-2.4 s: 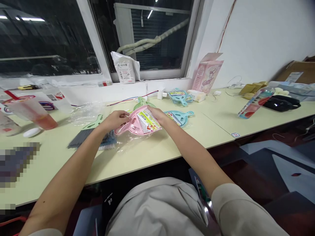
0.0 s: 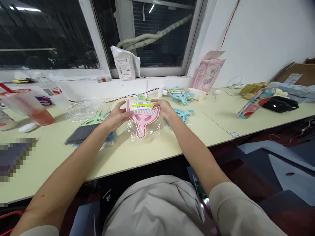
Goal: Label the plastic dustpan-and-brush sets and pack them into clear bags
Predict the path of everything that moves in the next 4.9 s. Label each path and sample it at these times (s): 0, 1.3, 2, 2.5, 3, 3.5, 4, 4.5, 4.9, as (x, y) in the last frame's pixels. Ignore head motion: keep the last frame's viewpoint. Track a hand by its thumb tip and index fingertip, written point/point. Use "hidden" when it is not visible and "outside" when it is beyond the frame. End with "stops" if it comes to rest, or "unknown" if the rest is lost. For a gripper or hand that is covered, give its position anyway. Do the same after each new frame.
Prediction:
pink dustpan-and-brush set in clear bag: (143, 115) (143, 108) (147, 116) (145, 116) (142, 117) (142, 113) (140, 112) (138, 108) (137, 107)
left hand: (134, 113)/(129, 102) (129, 108)/(128, 111) (130, 110)/(129, 112) (136, 113)/(134, 111) (136, 113)/(135, 111) (134, 111)/(132, 108) (133, 112)/(127, 105) (130, 110)/(122, 98) (129, 108)/(120, 97)
right hand: (153, 105)/(151, 99) (157, 99)/(156, 94) (156, 104)/(153, 100) (155, 104)/(152, 100) (150, 106)/(148, 102) (153, 103)/(151, 97) (152, 97)/(156, 96) (146, 106)/(148, 95) (146, 106)/(147, 93)

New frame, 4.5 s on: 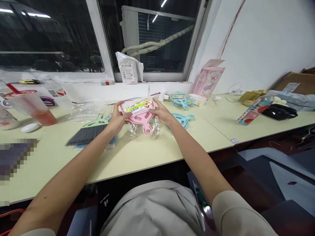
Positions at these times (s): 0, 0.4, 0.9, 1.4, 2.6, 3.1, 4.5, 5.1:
pink dustpan-and-brush set in clear bag: (140, 113) (139, 111) (143, 115) (142, 119) (146, 125) (148, 128) (143, 111) (141, 115)
left hand: (132, 114)/(125, 103) (132, 113)/(123, 101) (125, 109)/(124, 111) (125, 109)/(124, 111) (132, 113)/(129, 108) (138, 120)/(137, 116) (130, 115)/(128, 112) (131, 113)/(132, 111)
right hand: (148, 111)/(150, 100) (148, 111)/(150, 98) (150, 111)/(149, 101) (149, 108)/(148, 103) (155, 102)/(154, 103) (152, 105)/(150, 105) (157, 105)/(160, 106) (155, 106)/(158, 108)

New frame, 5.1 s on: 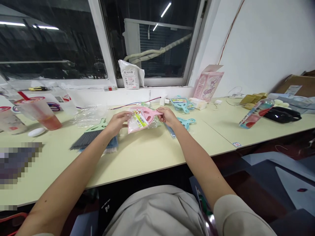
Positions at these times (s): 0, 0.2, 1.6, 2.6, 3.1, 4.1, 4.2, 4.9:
pink dustpan-and-brush set in clear bag: (142, 119) (142, 120) (147, 138) stops
left hand: (133, 116)/(133, 114) (136, 117)/(134, 115) (137, 137)/(135, 133) (128, 142)/(130, 140) (136, 136)/(133, 141) (137, 136)/(133, 139) (136, 135)/(133, 138) (133, 131)/(134, 132)
right hand: (156, 109)/(159, 111) (154, 109)/(158, 112) (166, 137)/(162, 135) (137, 154)/(133, 152) (138, 152)/(132, 152) stops

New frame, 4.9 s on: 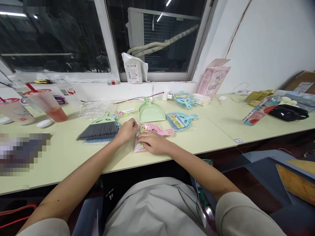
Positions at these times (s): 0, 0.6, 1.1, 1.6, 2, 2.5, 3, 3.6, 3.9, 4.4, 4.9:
left hand: (136, 125)/(137, 126) (138, 133)/(139, 128) (139, 135)/(140, 129) (137, 137)/(138, 132) (140, 136)/(140, 130) (140, 134)/(140, 127) (134, 138)/(137, 138) (133, 124)/(135, 126) (133, 132)/(129, 129) (133, 133)/(132, 128) (140, 136)/(140, 131)
right hand: (143, 143)/(137, 145) (143, 142)/(136, 144) (143, 141)/(137, 142) (144, 142)/(136, 144) (144, 140)/(137, 141) (143, 139)/(137, 137) (141, 145)/(136, 145) (141, 145)/(136, 145) (141, 146)/(135, 145) (141, 145)/(136, 143) (144, 144)/(140, 141)

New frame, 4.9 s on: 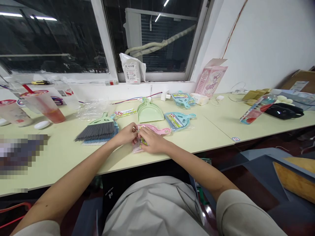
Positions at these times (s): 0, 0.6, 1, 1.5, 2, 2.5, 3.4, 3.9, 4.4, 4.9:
left hand: (138, 136)/(139, 131) (132, 129)/(138, 125) (137, 124)/(140, 127) (139, 125)/(142, 124) (140, 127)/(141, 128) (138, 125)/(141, 122) (142, 128)/(140, 129) (144, 135)/(143, 127) (148, 138)/(143, 126) (148, 138)/(143, 127)
right hand: (142, 144)/(139, 141) (142, 151)/(135, 152) (144, 153)/(136, 154) (145, 154)/(139, 156) (145, 156)/(140, 156) (145, 154)/(142, 155) (142, 156)/(143, 149) (144, 153)/(146, 150) (150, 156)/(147, 154) (152, 166)/(148, 152)

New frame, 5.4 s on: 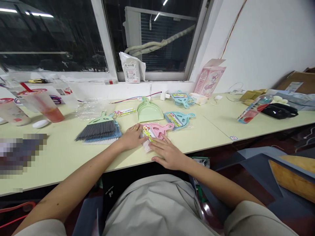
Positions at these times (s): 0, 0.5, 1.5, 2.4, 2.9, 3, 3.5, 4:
pink dustpan-and-brush set in clear bag: (154, 133) (154, 135) (177, 119) stops
left hand: (148, 137)/(143, 125) (146, 130)/(145, 124) (143, 125)/(142, 124) (142, 125)/(142, 124) (133, 120)/(134, 118) (124, 117)/(123, 115) (100, 121)/(93, 117) unknown
right hand: (153, 158)/(147, 146) (165, 129)/(164, 131) (188, 115)/(184, 114) (190, 115)/(186, 114) (179, 107)/(173, 101) (168, 106)/(164, 101) (162, 112)/(161, 110) (162, 110)/(161, 107)

